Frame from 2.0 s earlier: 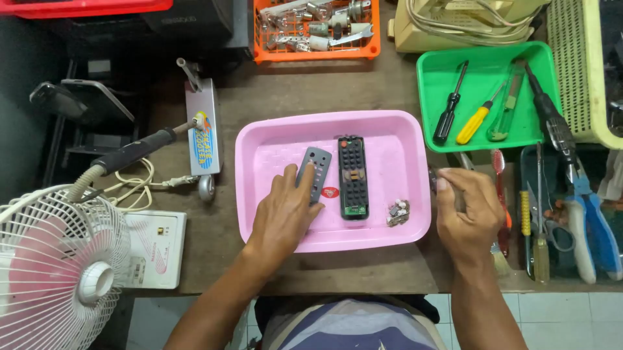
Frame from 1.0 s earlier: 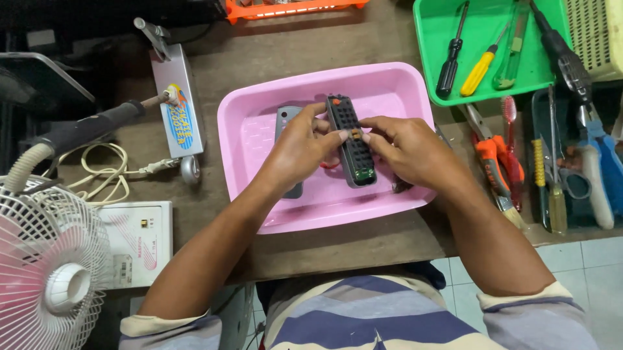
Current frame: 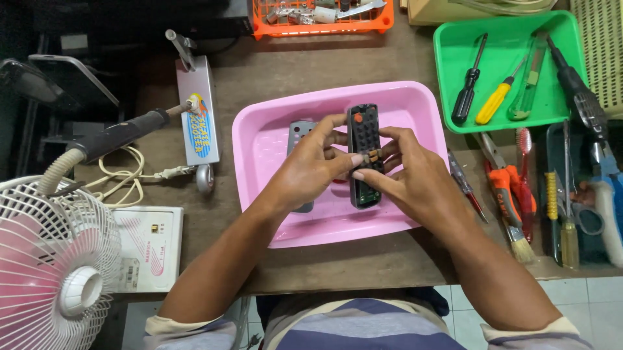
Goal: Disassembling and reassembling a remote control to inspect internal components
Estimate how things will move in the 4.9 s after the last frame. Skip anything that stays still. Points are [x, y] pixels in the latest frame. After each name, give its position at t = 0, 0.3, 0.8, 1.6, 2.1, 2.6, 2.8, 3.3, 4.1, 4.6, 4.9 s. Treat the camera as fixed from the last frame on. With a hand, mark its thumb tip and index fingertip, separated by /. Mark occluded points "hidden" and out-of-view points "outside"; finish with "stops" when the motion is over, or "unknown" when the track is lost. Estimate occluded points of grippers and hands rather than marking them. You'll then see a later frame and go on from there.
remote body with green circuit board: [365, 157] [364, 156] [365, 157] [355, 161] [338, 144] [345, 147] [345, 145] [357, 152] [367, 162] [359, 160] [357, 166]
black rubber keypad with red button: [367, 149] [366, 149] [374, 145] [368, 147] [383, 138] stops
left hand: [361, 158]/[358, 117] [360, 160]/[359, 119] [364, 160]/[362, 119] [370, 164]/[362, 132] [348, 137]/[350, 126] [353, 142]/[354, 124] [346, 134]/[359, 121] [346, 130]/[369, 124] [360, 154]/[370, 136] [366, 162]/[358, 126] [366, 169]/[349, 131]
right hand: [359, 174]/[382, 131] [362, 172]/[381, 131] [369, 175]/[384, 116] [374, 173]/[373, 124] [392, 161]/[396, 110] [431, 119]/[426, 110] [420, 125]/[417, 119] [408, 130]/[405, 122] [406, 137]/[399, 118] [371, 167]/[370, 146] [369, 173]/[361, 149]

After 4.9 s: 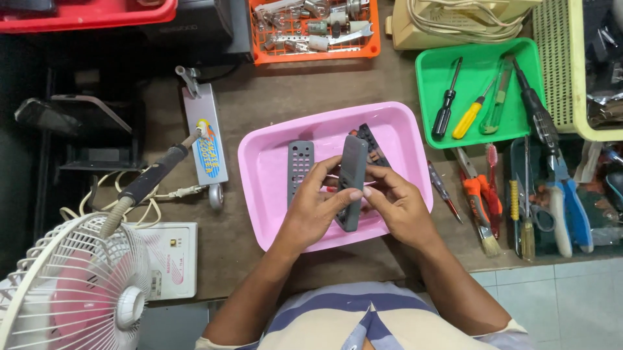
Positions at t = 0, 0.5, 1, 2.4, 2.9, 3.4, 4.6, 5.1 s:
remote body with green circuit board: [351, 184] [354, 185] [356, 179] [338, 195] [346, 202] [335, 193] [325, 186] [324, 186]
left hand: [359, 191]/[344, 154] [349, 184]/[341, 158] [347, 187]/[342, 163] [307, 161]/[355, 167] [337, 173]/[362, 183] [339, 179]/[342, 169] [317, 168]/[329, 162] [316, 169]/[327, 161]
right hand: [361, 190]/[354, 168] [366, 190]/[359, 169] [366, 185]/[359, 163] [366, 164]/[359, 152] [359, 173]/[355, 151] [389, 141]/[387, 125] [367, 168]/[377, 139] [371, 163]/[372, 141]

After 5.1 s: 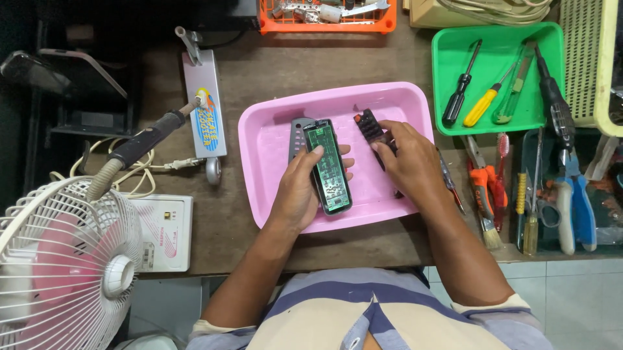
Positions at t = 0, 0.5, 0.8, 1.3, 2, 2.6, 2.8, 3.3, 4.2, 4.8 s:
black rubber keypad with red button: [377, 138] [371, 149] [346, 161] [344, 162] [344, 158] [342, 160] [343, 161] [332, 159] [326, 161] [327, 165]
left hand: [321, 148]/[332, 141] [324, 149]/[333, 139] [320, 145]/[334, 131] [321, 147]/[335, 130] [322, 149]/[344, 133] [317, 147]/[344, 139] [318, 147]/[345, 141] [307, 139]/[338, 135] [303, 137]/[339, 141] [311, 142]/[341, 134]
right hand: [378, 147]/[380, 124] [375, 156]/[378, 129] [352, 170]/[355, 138] [347, 170]/[356, 142] [343, 171]/[356, 146] [339, 175]/[353, 153] [340, 175]/[353, 152] [368, 165]/[366, 149] [350, 185]/[347, 169] [352, 191]/[349, 173]

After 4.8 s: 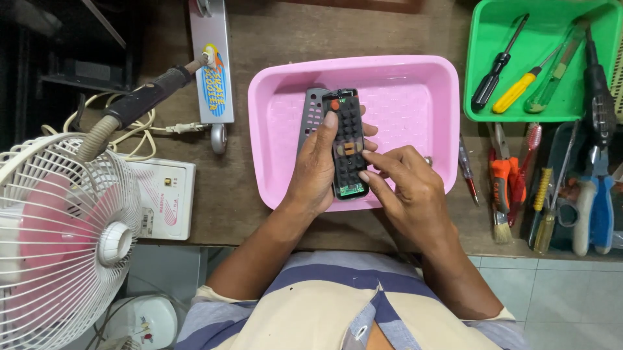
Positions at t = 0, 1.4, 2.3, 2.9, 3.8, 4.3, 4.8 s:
grey remote front cover with button holes: [311, 131] [311, 131] [315, 131] [357, 131] [359, 131] [343, 137] [342, 138]
remote body with green circuit board: [346, 145] [359, 156] [279, 130] [304, 132] [330, 139] [340, 144] [339, 144]
black rubber keypad with red button: [348, 143] [360, 154] [278, 128] [303, 128] [333, 135] hidden hidden
left hand: [328, 115]/[361, 110] [346, 126]/[375, 121] [280, 113]/[288, 98] [306, 114]/[314, 103] [298, 106]/[339, 100] [309, 113]/[348, 105] [312, 114]/[350, 106]
right hand: [366, 172]/[366, 154] [370, 166]/[367, 145] [325, 167]/[320, 160] [350, 145]/[361, 132] [349, 158]/[368, 120] [338, 162]/[358, 126] [335, 166]/[355, 130]

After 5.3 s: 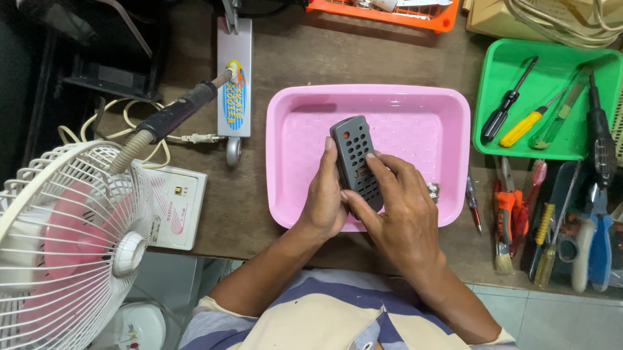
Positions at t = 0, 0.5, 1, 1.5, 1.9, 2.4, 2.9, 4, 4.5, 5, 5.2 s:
grey remote front cover with button holes: [358, 165] [357, 169] [361, 173] [371, 188] [370, 190] [374, 189] [377, 196] [400, 219] [361, 156] stops
remote body with green circuit board: [353, 168] [353, 171] [358, 174] [368, 188] [368, 190] [371, 189] [375, 196] [397, 220] [358, 157] stops
left hand: [328, 141]/[365, 135] [336, 138]/[370, 134] [365, 150]/[375, 150] [382, 171]/[381, 174] [378, 175]/[385, 162] [388, 178]/[393, 162] [387, 184]/[395, 170] [407, 229]/[423, 214] [363, 135]/[367, 138] [369, 136]/[370, 137] [371, 138]/[369, 133]
right hand: [345, 191]/[370, 156] [348, 196]/[368, 161] [350, 199]/[372, 166] [383, 190]/[402, 154] [367, 253]/[387, 169] [363, 246]/[385, 171] [398, 209]/[408, 157] [427, 195]/[414, 177] [377, 214]/[393, 171] [366, 209]/[384, 171] [366, 211]/[381, 174]

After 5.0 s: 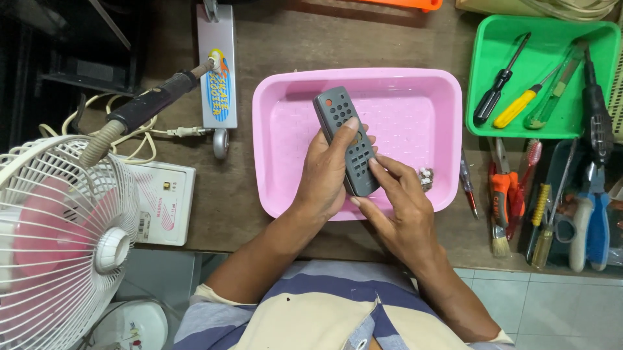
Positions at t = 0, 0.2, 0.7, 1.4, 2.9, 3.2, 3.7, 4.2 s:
grey remote front cover with button holes: [348, 142] [345, 143] [342, 144] [351, 149] [357, 159] [356, 155] [362, 151] [375, 159]
remote body with green circuit board: [346, 143] [343, 144] [340, 145] [351, 150] [367, 156] [367, 152] [367, 150] [368, 161]
left hand: [355, 122]/[357, 124] [357, 124]/[356, 119] [361, 134]/[355, 115] [367, 144]/[373, 116] [366, 162]/[375, 130] [367, 160]/[373, 128] [374, 153]/[369, 134] [361, 150]/[380, 130]
right hand: [356, 197]/[373, 158] [356, 199]/[369, 161] [356, 197]/[365, 159] [385, 182]/[365, 179] [375, 201]/[393, 188] [373, 201]/[392, 180] [381, 194]/[389, 167] [411, 190]/[387, 183]

